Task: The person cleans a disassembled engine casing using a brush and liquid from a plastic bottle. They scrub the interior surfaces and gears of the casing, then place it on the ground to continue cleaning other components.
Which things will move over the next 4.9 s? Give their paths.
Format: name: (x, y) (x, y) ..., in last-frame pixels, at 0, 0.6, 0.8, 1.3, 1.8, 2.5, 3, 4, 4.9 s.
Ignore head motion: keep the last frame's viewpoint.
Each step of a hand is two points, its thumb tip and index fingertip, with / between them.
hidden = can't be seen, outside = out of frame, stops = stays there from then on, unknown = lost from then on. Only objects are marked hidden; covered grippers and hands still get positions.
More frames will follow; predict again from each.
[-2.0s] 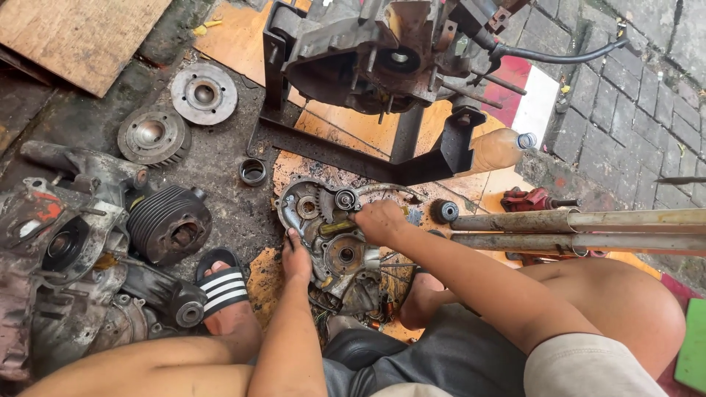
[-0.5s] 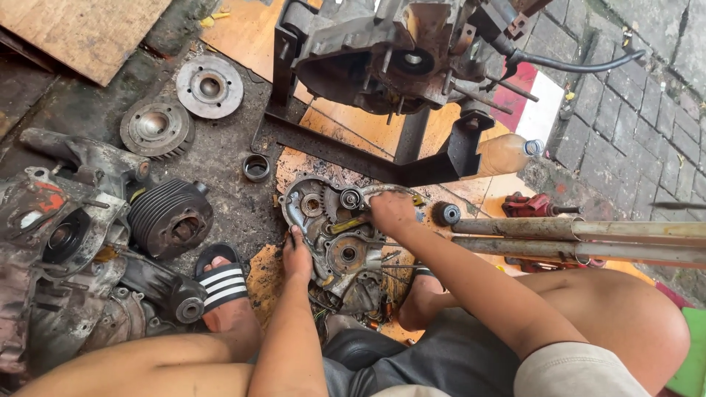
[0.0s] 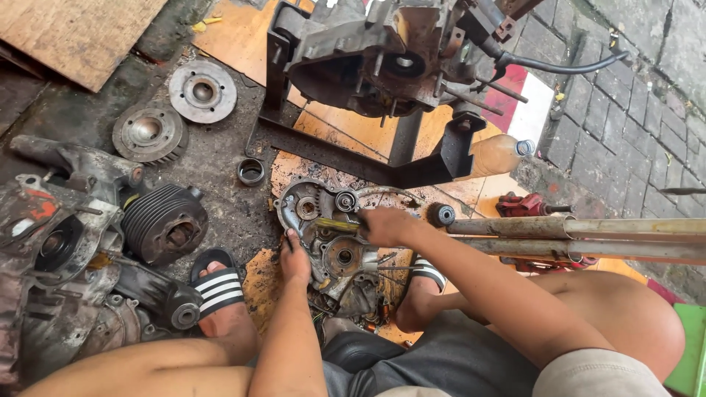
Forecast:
yellow-headed cleaning brush: (344, 225) (328, 218) (321, 229) (331, 220) (325, 221) (331, 228) (330, 215) (351, 254) (350, 262)
left hand: (288, 232)/(289, 241) (288, 232)/(289, 241) (290, 232)/(289, 240) (288, 233)/(288, 241) (287, 234)/(287, 242) (287, 228)/(287, 235) (286, 233)/(283, 240) (311, 249)/(275, 242) (296, 247)/(280, 247)
right hand: (360, 232)/(368, 226) (346, 237)/(336, 218) (344, 256)/(332, 237) (351, 252)/(340, 228) (339, 249)/(336, 227) (344, 261)/(341, 243) (344, 245)/(339, 226) (382, 264)/(368, 260) (377, 281)/(361, 272)

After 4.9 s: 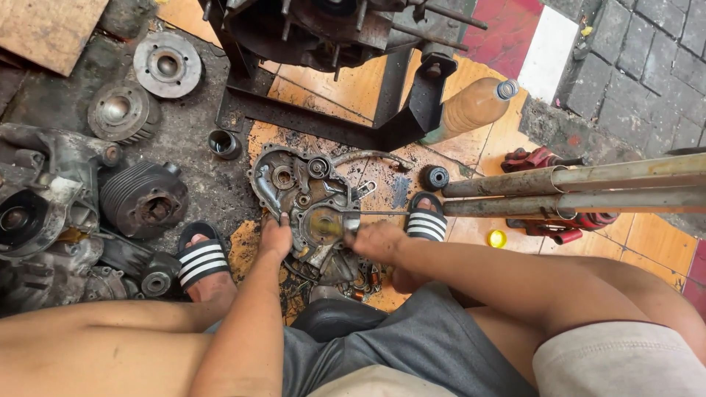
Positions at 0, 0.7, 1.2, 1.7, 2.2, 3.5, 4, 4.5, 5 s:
yellow-headed cleaning brush: (336, 228) (344, 229) (352, 210) (301, 202) (298, 179) (284, 181) (285, 207) (289, 198) (294, 162)
left hand: (285, 217)/(274, 219) (291, 218)/(275, 220) (281, 212)/(256, 200) (272, 208)/(271, 211) (281, 212)/(282, 217) (280, 212)/(281, 217) (264, 215)/(277, 220) (256, 216)/(259, 222) (286, 203)/(252, 196)
right hand: (364, 246)/(349, 238) (381, 232)/(366, 231) (381, 202)/(371, 195) (316, 228)/(310, 209) (308, 208)/(307, 189) (304, 208)/(297, 196) (296, 234)/(291, 218) (301, 218)/(300, 208) (302, 184)/(298, 171)

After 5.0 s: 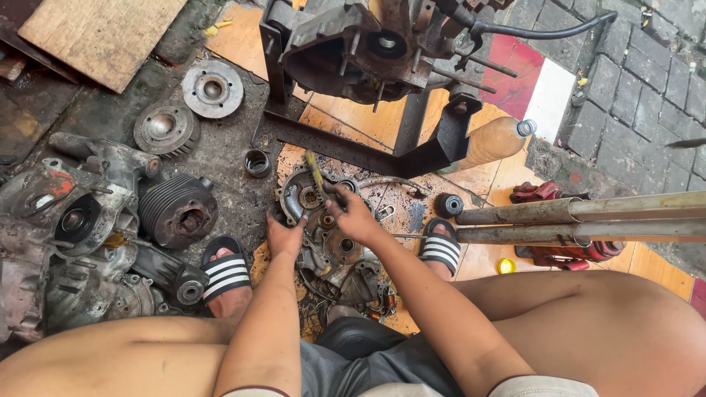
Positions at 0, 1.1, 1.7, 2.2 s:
yellow-headed cleaning brush: (321, 182) (307, 184) (312, 186) (315, 185)
left hand: (305, 220)/(271, 212) (255, 203)/(242, 215) (264, 202)/(263, 210) (310, 222)/(270, 208)

